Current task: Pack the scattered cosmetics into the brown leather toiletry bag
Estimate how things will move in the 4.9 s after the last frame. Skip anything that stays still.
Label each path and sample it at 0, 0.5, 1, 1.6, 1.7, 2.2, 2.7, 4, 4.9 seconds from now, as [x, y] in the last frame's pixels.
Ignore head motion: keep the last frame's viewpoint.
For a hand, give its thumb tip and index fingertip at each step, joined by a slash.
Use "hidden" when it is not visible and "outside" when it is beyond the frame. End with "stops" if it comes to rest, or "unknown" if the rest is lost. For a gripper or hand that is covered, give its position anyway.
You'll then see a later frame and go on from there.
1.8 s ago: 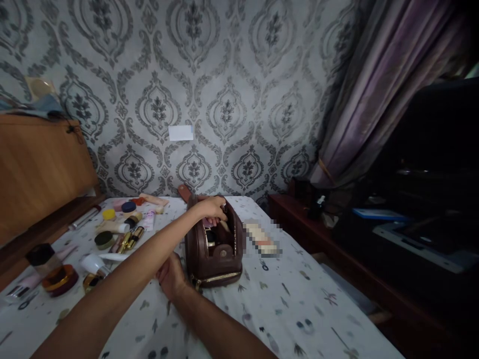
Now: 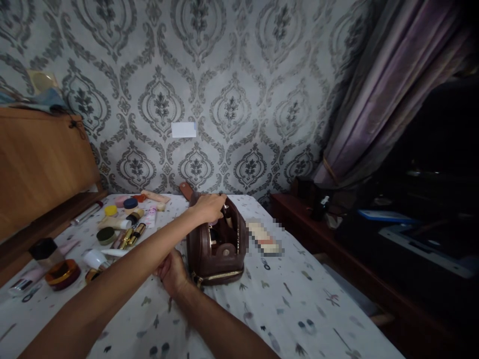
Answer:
slim white tube with black cap: [117, 254] [117, 254] [117, 254] [122, 236] [115, 231] [130, 248] [133, 250] [229, 213] hidden
left hand: [219, 214]/[224, 204] [204, 203]/[209, 199] [123, 247]/[134, 242] [129, 239]/[132, 233] [128, 234]/[131, 229] [131, 239]/[133, 232] [129, 236]/[132, 236] [222, 204]/[226, 203] [226, 218]/[232, 216]
right hand: [165, 239]/[154, 253] [162, 241]/[159, 248] [165, 237]/[152, 248] [162, 239]/[151, 248] [156, 244]/[149, 247] [137, 262]/[141, 257] [140, 260]/[147, 259] [145, 257]/[146, 258] [145, 257]/[147, 256]

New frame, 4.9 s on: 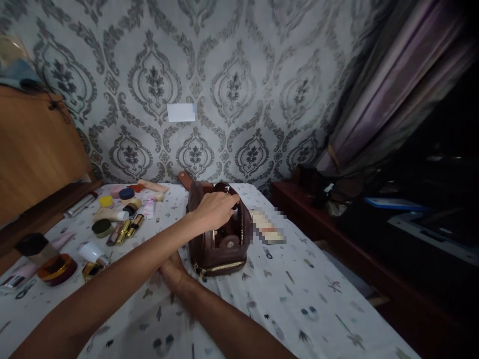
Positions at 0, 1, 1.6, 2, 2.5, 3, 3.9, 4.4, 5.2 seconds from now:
gold tapered cosmetic wand: [54, 292] [54, 292] [54, 292] [54, 292] [67, 281] [76, 273] [144, 235] [152, 233] [160, 233]
left hand: [231, 207]/[237, 204] [217, 195]/[230, 189] [155, 219]/[164, 212] [108, 223]/[118, 223] [87, 267]/[87, 268] [89, 270]/[90, 266] [145, 237]/[152, 223] [140, 239]/[143, 225] [136, 229]/[132, 220]
right hand: [146, 249]/[147, 247] [146, 248]/[147, 247] [147, 244]/[148, 249] [147, 242]/[146, 247] [147, 242]/[145, 247] [149, 242]/[146, 248] [148, 244]/[144, 250] [149, 242]/[149, 247] [158, 245]/[152, 240]

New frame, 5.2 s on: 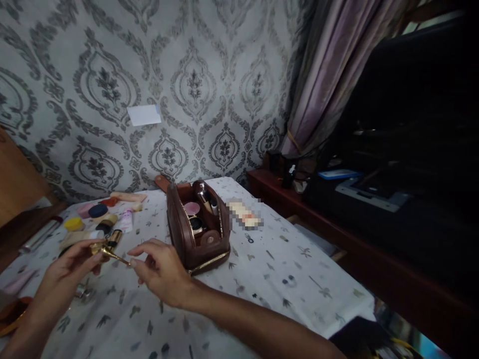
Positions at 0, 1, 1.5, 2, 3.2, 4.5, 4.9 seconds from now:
gold tapered cosmetic wand: [110, 254] [125, 261] [130, 258] [135, 256] [150, 252] [143, 259] [145, 254]
left hand: [107, 251]/[103, 242] [120, 257]/[119, 250] [126, 258]/[123, 252] [129, 259]/[128, 254] [139, 259]/[136, 256] [134, 264]/[131, 260] [140, 259]/[138, 260]
right hand: [133, 262]/[127, 258] [218, 199]/[214, 198] [215, 202]/[210, 201] [211, 199]/[207, 200] [205, 202]/[200, 201] [212, 189]/[211, 193] [215, 198]/[216, 202]

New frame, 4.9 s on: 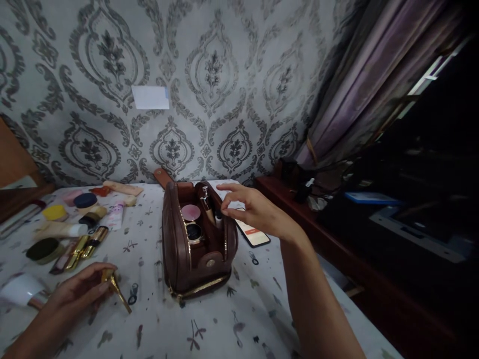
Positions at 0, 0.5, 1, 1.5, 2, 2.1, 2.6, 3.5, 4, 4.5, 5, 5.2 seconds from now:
gold tapered cosmetic wand: [116, 288] [117, 291] [117, 291] [116, 291] [120, 277] [122, 267] [182, 224] [207, 213] [207, 204] [183, 193] [186, 192] [188, 196]
left hand: [115, 278]/[117, 271] [116, 280]/[118, 273] [118, 282]/[119, 274] [119, 280]/[120, 272] [111, 269]/[110, 257] [110, 259]/[109, 246] [176, 226]/[172, 210] [203, 214]/[208, 206] [202, 203]/[207, 198] [182, 196]/[184, 194] [185, 195]/[186, 193] [189, 199]/[190, 197]
right hand: [223, 210]/[223, 215] [218, 211]/[217, 215] [218, 214]/[213, 215] [215, 212]/[211, 214] [214, 211]/[209, 211] [215, 211]/[210, 211] [220, 212]/[210, 213] [218, 211]/[210, 215] [219, 210]/[210, 211] [220, 210]/[211, 211] [220, 209]/[210, 205] [221, 209]/[210, 204]

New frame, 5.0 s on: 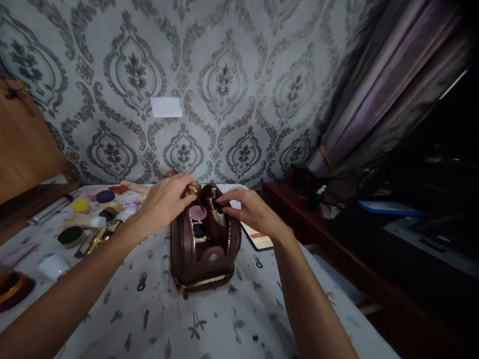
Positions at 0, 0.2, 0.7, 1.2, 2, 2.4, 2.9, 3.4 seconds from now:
gold tapered cosmetic wand: [193, 190] [195, 194] [213, 207] [215, 204] [220, 212] [221, 217] [222, 219] hidden
left hand: [193, 193]/[194, 191] [196, 196]/[197, 194] [213, 209]/[216, 208] [214, 208]/[217, 206] [220, 217]/[221, 209] [221, 220]/[219, 222] stops

